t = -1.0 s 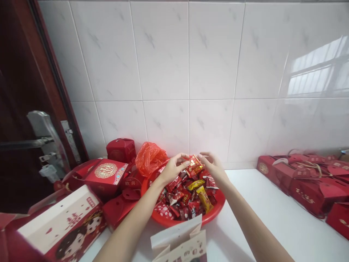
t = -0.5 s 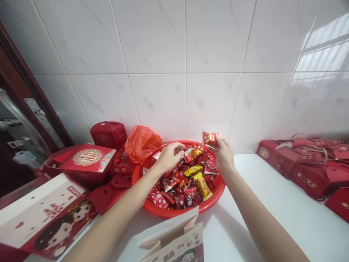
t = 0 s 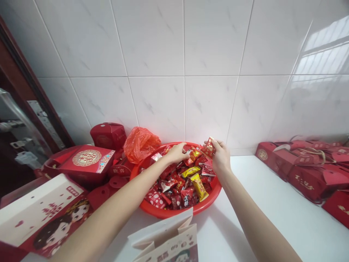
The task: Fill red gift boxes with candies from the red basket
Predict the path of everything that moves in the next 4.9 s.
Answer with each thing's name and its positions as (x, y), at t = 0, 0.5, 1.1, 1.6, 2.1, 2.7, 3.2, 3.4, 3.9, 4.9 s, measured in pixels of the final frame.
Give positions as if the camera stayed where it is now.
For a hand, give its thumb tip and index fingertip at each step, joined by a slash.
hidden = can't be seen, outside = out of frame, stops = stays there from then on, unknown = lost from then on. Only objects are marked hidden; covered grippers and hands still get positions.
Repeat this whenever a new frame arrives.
red and gold candy packet: (209, 148) (203, 155) (208, 151) (206, 152) (206, 152) hidden hidden hidden hidden hidden
red candy packet with yellow print: (193, 154) (194, 142) (206, 139) (204, 140) (202, 142) (195, 152) hidden hidden hidden hidden
red candy with white label: hidden hidden hidden hidden hidden (181, 142) (190, 147) (191, 146) (190, 148) (188, 149)
left hand: (189, 157)/(189, 147) (196, 147)/(196, 145) (190, 162)/(184, 164) (172, 148)/(175, 145) (175, 166)/(180, 164) (182, 137)/(179, 145) (188, 144)/(187, 154) (188, 143)/(188, 152) (188, 148)/(188, 141) (176, 151)/(174, 154)
right hand: (209, 137)/(212, 141) (197, 144)/(199, 142) (208, 138)/(211, 140) (205, 139)/(208, 140) (204, 140)/(206, 141) (195, 147)/(198, 148) (189, 148)/(193, 149) (190, 148)/(194, 148) (196, 145)/(196, 141) (193, 146)/(196, 147)

